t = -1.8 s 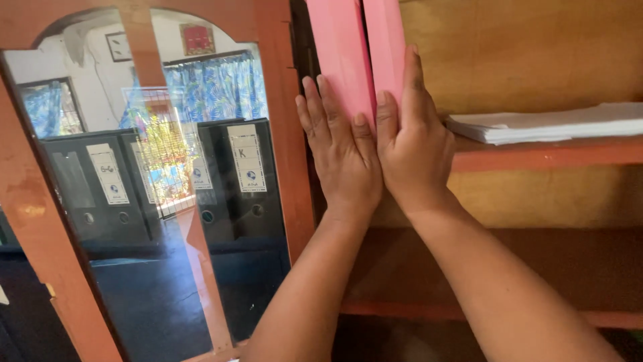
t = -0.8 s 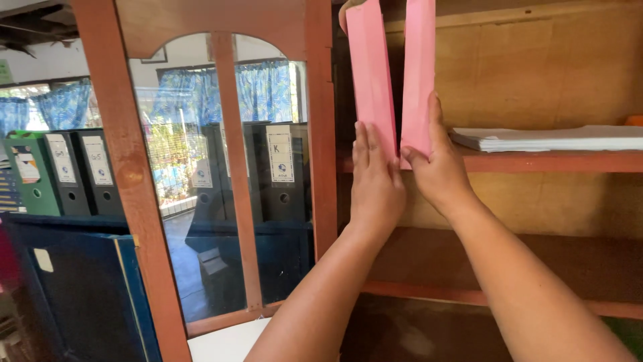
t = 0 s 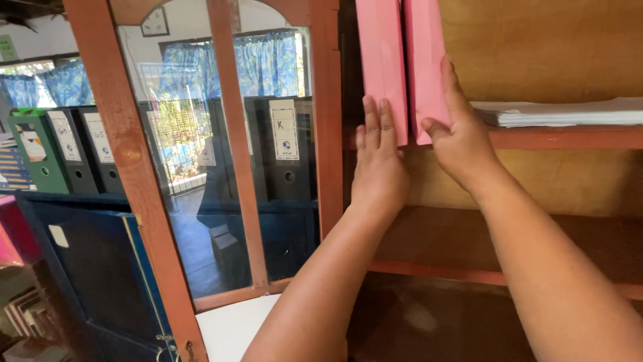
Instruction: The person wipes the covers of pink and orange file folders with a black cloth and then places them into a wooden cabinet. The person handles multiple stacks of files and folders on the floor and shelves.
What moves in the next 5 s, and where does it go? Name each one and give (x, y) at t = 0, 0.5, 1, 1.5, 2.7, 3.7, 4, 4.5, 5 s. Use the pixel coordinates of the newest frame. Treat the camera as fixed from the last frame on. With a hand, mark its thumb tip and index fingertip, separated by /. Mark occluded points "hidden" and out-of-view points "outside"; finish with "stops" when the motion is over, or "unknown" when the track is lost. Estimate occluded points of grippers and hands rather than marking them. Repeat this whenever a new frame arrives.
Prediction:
pink file folder: (382, 55) (370, 59) (372, 66) (372, 66) (372, 66) hidden hidden hidden hidden
pink file folder: (426, 55) (439, 54) (414, 45) (405, 51) (432, 75) (432, 75) hidden hidden hidden
left hand: (396, 155)/(384, 106) (427, 169)/(413, 117) (425, 162)/(403, 119) (428, 170)/(415, 118) (442, 227)/(436, 166) outside unknown
right hand: (428, 127)/(444, 60) (421, 124)/(460, 65) (396, 126)/(427, 53) (402, 127)/(426, 56) (447, 201)/(490, 131) outside unknown

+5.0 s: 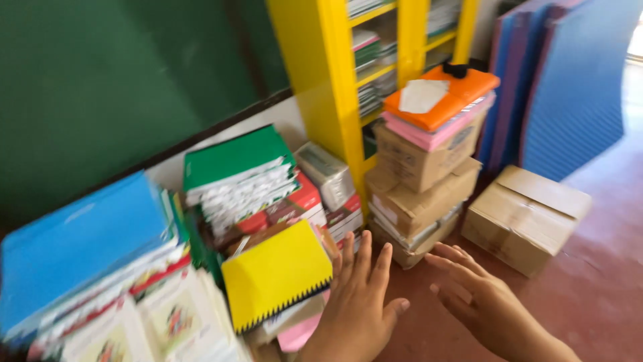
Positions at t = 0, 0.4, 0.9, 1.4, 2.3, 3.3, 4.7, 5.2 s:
black cloth: (455, 69) (455, 69) (455, 69) (455, 69) (455, 69) (455, 69) (442, 50) (440, 57)
left hand: (404, 305)/(386, 250) (411, 256)/(401, 207) (478, 208)/(462, 165) (505, 167)/(487, 135) (436, 144)/(420, 129) (421, 102)/(405, 94) (420, 86)/(409, 81) (421, 86)/(410, 85)
right hand: (436, 298)/(425, 264) (448, 273)/(441, 245) (520, 202)/(509, 181) (577, 179)/(562, 168) (527, 130)/(520, 135) (469, 72)/(462, 75) (444, 65)/(436, 58) (439, 78)/(435, 70)

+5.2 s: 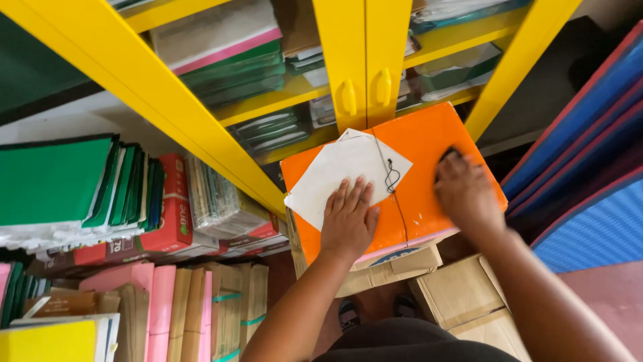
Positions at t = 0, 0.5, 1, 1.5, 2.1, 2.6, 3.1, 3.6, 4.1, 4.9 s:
black cloth: (450, 159) (429, 168) (400, 127) (456, 132) (438, 163) (459, 173) (402, 175) (344, 170) (288, 167) (337, 200)
white paper label: (347, 176) (347, 176) (347, 176) (347, 176) (362, 178) (377, 170) (365, 182) stops
left hand: (378, 209)/(370, 185) (384, 213)/(378, 188) (388, 213)/(380, 187) (387, 211)/(379, 186) (390, 212)/(391, 189) (384, 198)/(382, 181) (350, 209)/(343, 192) (349, 219)/(342, 196) (354, 217)/(345, 197) (355, 213)/(345, 189)
right hand: (436, 183)/(439, 162) (426, 198)/(424, 173) (400, 150)/(397, 134) (451, 155)/(455, 134) (431, 185)/(417, 165) (455, 195)/(440, 186) (428, 198)/(419, 162) (367, 186)/(370, 159) (320, 172)/(310, 153) (395, 202)/(381, 187)

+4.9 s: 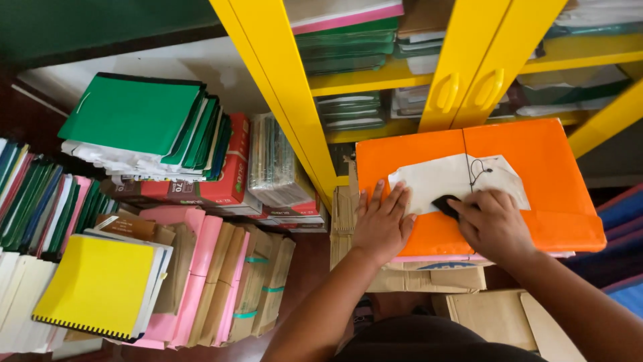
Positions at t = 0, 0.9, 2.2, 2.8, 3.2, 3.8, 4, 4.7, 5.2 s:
black cloth: (448, 205) (362, 182) (391, 211) (530, 227) (464, 249) (448, 260) (391, 263) (469, 245) (546, 208)
left hand: (414, 216)/(404, 189) (371, 234)/(362, 212) (399, 250)/(389, 224) (386, 244)/(385, 221) (390, 239)/(393, 209) (372, 253)/(368, 249) (374, 246)/(373, 253) (399, 242)/(390, 214) (425, 242)/(415, 208)
right hand: (461, 214)/(449, 196) (372, 197)/(365, 175) (406, 229)/(395, 206) (518, 243)/(527, 224) (467, 261)/(462, 248) (450, 274)/(440, 267) (399, 266)/(391, 276) (469, 259)/(469, 245) (540, 228)/(550, 214)

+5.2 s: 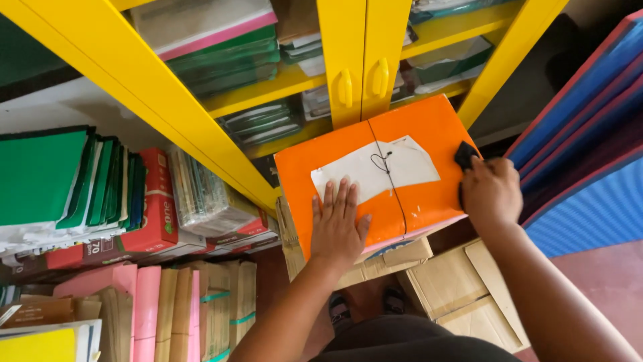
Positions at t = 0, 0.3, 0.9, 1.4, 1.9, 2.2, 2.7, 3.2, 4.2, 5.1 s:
black cloth: (466, 158) (429, 129) (325, 146) (355, 133) (366, 173) (404, 179) (469, 156) (457, 169) (425, 170) (259, 210)
left hand: (369, 216)/(354, 187) (372, 216)/(357, 184) (377, 211)/(361, 182) (380, 208)/(365, 180) (374, 209)/(359, 181) (374, 208)/(358, 179) (371, 207)/(353, 177) (389, 196)/(367, 168) (366, 192)/(358, 173) (261, 234)/(250, 217)
right hand: (465, 177)/(470, 162) (431, 144)/(434, 130) (337, 158)/(327, 151) (363, 144)/(354, 134) (378, 189)/(367, 176) (414, 189)/(403, 180) (486, 174)/(475, 155) (474, 186)/(459, 167) (426, 156)/(418, 151) (274, 217)/(263, 212)

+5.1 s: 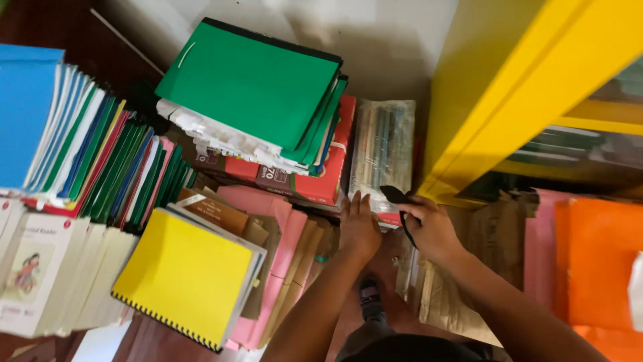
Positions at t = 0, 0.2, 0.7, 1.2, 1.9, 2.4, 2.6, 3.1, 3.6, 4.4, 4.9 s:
black cloth: (400, 204) (390, 194) (396, 174) (353, 170) stops
orange file folder: (613, 282) (613, 282) (613, 282) (613, 282) (581, 238) (603, 245) (608, 250) (578, 263) (588, 298) (545, 317) (553, 332)
white paper label: (636, 292) (636, 292) (636, 292) (636, 292) (585, 232) (609, 244) (611, 250) (583, 264) (598, 301) (552, 313) (555, 338)
left hand: (374, 220)/(368, 197) (371, 222)/(364, 196) (387, 222)/(382, 198) (414, 202)/(412, 191) (453, 219)/(443, 220) (465, 229)/(450, 240) (472, 247)/(460, 251) (447, 243)/(427, 234) (504, 270)/(475, 265) (470, 286)/(452, 279) (440, 308)/(433, 284)
right hand: (408, 216)/(396, 205) (399, 214)/(393, 203) (398, 213)/(397, 192) (443, 218)/(438, 195) (620, 283)/(602, 272) (552, 331)/(528, 317) (556, 324)/(521, 309) (555, 329)/(548, 323) outside/(565, 361) outside outside

